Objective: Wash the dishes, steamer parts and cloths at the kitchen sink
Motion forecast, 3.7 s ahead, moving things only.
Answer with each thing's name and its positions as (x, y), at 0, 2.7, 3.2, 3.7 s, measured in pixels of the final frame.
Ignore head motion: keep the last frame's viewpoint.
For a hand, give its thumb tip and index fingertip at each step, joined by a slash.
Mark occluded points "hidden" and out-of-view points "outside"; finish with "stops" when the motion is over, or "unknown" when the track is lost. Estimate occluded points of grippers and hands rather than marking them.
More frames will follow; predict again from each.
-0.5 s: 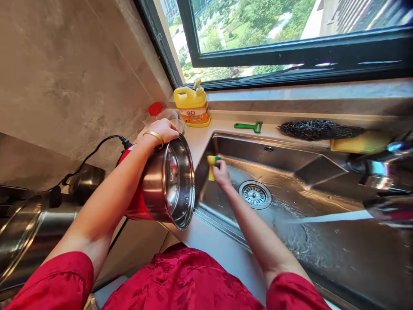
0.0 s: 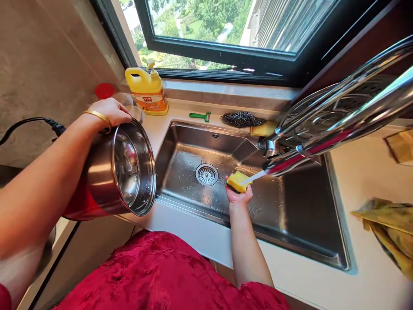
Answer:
yellow and green sponge: (237, 181) hidden (128, 160) (128, 189)

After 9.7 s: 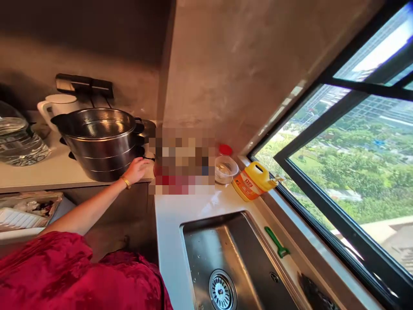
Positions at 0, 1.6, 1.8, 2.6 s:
steel steamer basket with black handles: (98, 127) (104, 135) (104, 135) (123, 113)
left hand: (146, 168)/(149, 163) (89, 112)/(93, 120) (90, 114)/(93, 119) (95, 84)/(103, 84)

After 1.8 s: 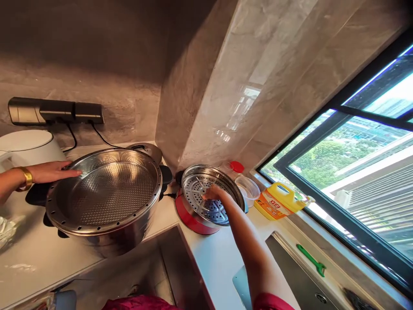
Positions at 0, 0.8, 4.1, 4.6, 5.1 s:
steel steamer basket with black handles: (105, 189) (139, 164) outside outside outside
left hand: (84, 171)/(84, 170) (101, 137)/(106, 128) outside outside outside

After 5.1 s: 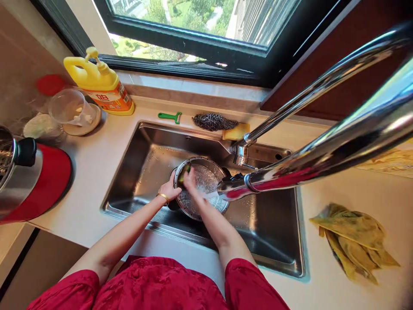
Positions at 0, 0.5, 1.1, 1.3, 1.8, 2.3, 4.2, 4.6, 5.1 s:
yellow and green sponge: (198, 195) (216, 195) (207, 199) (231, 190) (200, 194) (225, 188) hidden (218, 196) (206, 205)
steel steamer basket with black handles: (201, 188) (193, 185) (220, 215) (211, 212) (219, 215) (195, 202) (178, 203) (183, 203) (190, 208)
left hand: (179, 187)/(173, 171) (185, 186)/(196, 171) (195, 219)/(209, 210) (193, 221)/(212, 211) (191, 218)/(197, 208) (162, 214)/(175, 202) (199, 195)/(194, 198) (165, 188)/(154, 196) (198, 187)/(194, 191)

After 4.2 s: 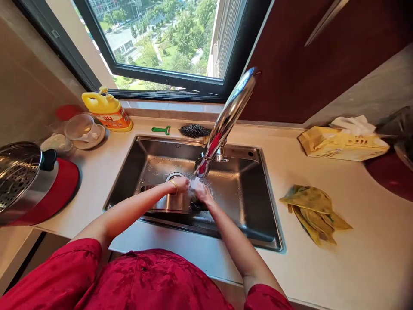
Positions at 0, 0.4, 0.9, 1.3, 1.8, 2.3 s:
yellow and green sponge: hidden (206, 191) (192, 191) (192, 185) (192, 179) (192, 173)
steel steamer basket with black handles: (171, 198) (175, 198) (181, 199) (191, 196) (188, 195) (178, 194)
left hand: (187, 187)/(184, 191) (159, 183)/(151, 192) (186, 179)/(184, 185) (188, 180)/(187, 184) (182, 184)/(181, 189) (174, 179)/(171, 189)
right hand: (193, 184)/(191, 188) (205, 180)/(203, 184) (190, 189)/(189, 181) unknown

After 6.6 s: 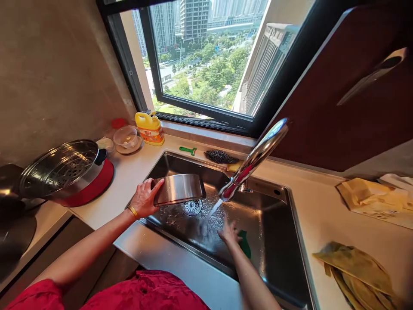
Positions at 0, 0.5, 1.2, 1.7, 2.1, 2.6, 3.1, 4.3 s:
yellow and green sponge: (243, 241) (224, 241) (200, 240) (249, 193) (205, 186) (134, 175) (177, 160) (192, 152)
steel steamer basket with black handles: (179, 189) (165, 176) (153, 173) (154, 178) (162, 179) (168, 178) (155, 185) (151, 181)
left hand: (157, 202)/(162, 180) (142, 196)/(138, 173) (133, 200)/(120, 174) (136, 202)/(122, 176) (141, 200)/(134, 176) (142, 201)/(137, 178) (129, 207)/(125, 181) (123, 198)/(125, 198)

